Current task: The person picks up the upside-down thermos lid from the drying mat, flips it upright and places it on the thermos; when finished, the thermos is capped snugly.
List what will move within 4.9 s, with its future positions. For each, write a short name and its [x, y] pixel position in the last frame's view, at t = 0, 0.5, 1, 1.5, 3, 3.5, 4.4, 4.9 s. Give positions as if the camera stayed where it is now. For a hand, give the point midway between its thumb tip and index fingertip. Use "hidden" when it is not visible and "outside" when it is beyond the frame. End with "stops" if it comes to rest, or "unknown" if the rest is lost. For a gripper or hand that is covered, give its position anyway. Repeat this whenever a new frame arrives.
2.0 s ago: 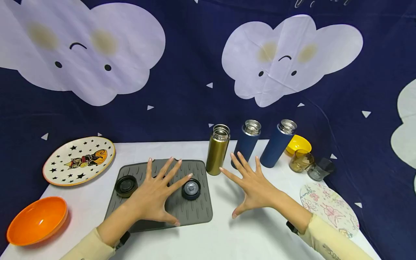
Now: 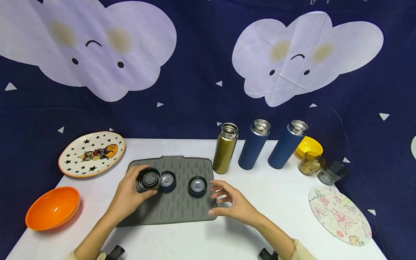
gold thermos lid: [149, 180] [187, 197] [198, 204] [204, 197] [213, 149] [224, 143] [250, 165] [248, 167]
gold thermos: [224, 150] [224, 150] [224, 150] [224, 150] [225, 150] [231, 168] [238, 187] [237, 189]
left hand: [153, 180] [189, 198] [201, 204] [204, 196] [218, 149] [229, 144] [250, 161] [248, 160]
right hand: [210, 196] [200, 197] [197, 200] [206, 197] [229, 144] [229, 158] [235, 179] [235, 180]

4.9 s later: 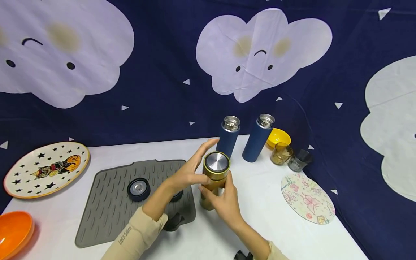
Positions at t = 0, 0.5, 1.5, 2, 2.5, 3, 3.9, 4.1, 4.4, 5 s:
gold thermos lid: [216, 165] [217, 164] [217, 167] [217, 165] [217, 166] [217, 166] [202, 126] stops
gold thermos: [211, 188] [212, 187] [212, 188] [212, 187] [211, 187] [211, 188] [200, 147] stops
left hand: [218, 158] [220, 159] [220, 165] [224, 164] [225, 160] [228, 168] [160, 180] [142, 183] [137, 183] [146, 186]
right hand: [209, 179] [210, 179] [209, 179] [209, 181] [209, 179] [209, 181] [199, 139] [199, 138] [199, 140] [197, 163]

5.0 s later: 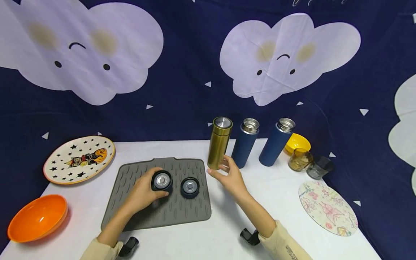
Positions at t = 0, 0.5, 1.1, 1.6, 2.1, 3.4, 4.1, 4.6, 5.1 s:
blue lid with silver top: [162, 182] [185, 191] [190, 199] [193, 199] [190, 203] [192, 190] [235, 155] [245, 158] [244, 160]
blue thermos: [244, 144] [244, 144] [244, 144] [244, 144] [244, 144] [244, 148] [236, 183] stops
left hand: [165, 181] [190, 192] [197, 197] [192, 193] [201, 205] [201, 189] [243, 155] [252, 158] [250, 162]
right hand: [215, 163] [192, 189] [191, 197] [198, 197] [195, 210] [244, 144] [234, 176] stops

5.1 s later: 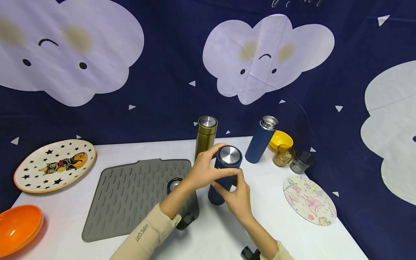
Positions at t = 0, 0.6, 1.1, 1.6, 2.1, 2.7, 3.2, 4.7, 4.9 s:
left hand: [235, 159] [239, 156] [231, 154] [234, 155] [235, 155] [235, 154] [235, 154] [239, 165] [235, 170]

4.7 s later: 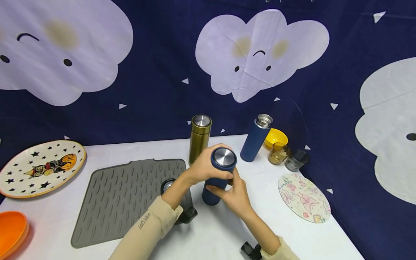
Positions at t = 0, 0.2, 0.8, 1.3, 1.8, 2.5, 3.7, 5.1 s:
blue lid with silver top: [224, 160] [221, 160] [232, 125] [229, 119] stops
blue thermos: [216, 183] [215, 183] [225, 147] [223, 141] stops
blue lid with dark printed top: [168, 187] [168, 187] [168, 187] [170, 189] [172, 189] [184, 201] [184, 214] [175, 200]
left hand: [233, 165] [230, 170] [179, 178] [172, 187] [175, 188] [190, 199] [197, 212] [184, 198]
right hand: [215, 176] [214, 176] [224, 141] [224, 135] [225, 144] [181, 199] [186, 222] [256, 134]

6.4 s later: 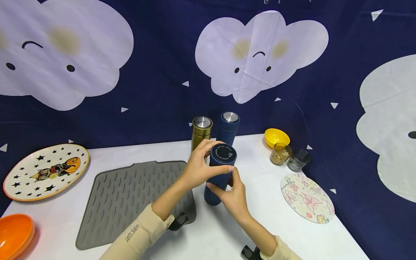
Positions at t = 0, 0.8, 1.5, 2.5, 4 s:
blue lid with dark printed top: [223, 156] [225, 157] [221, 160] [221, 161] [216, 164]
left hand: [229, 156] [226, 156] [228, 155] [224, 153] [223, 170]

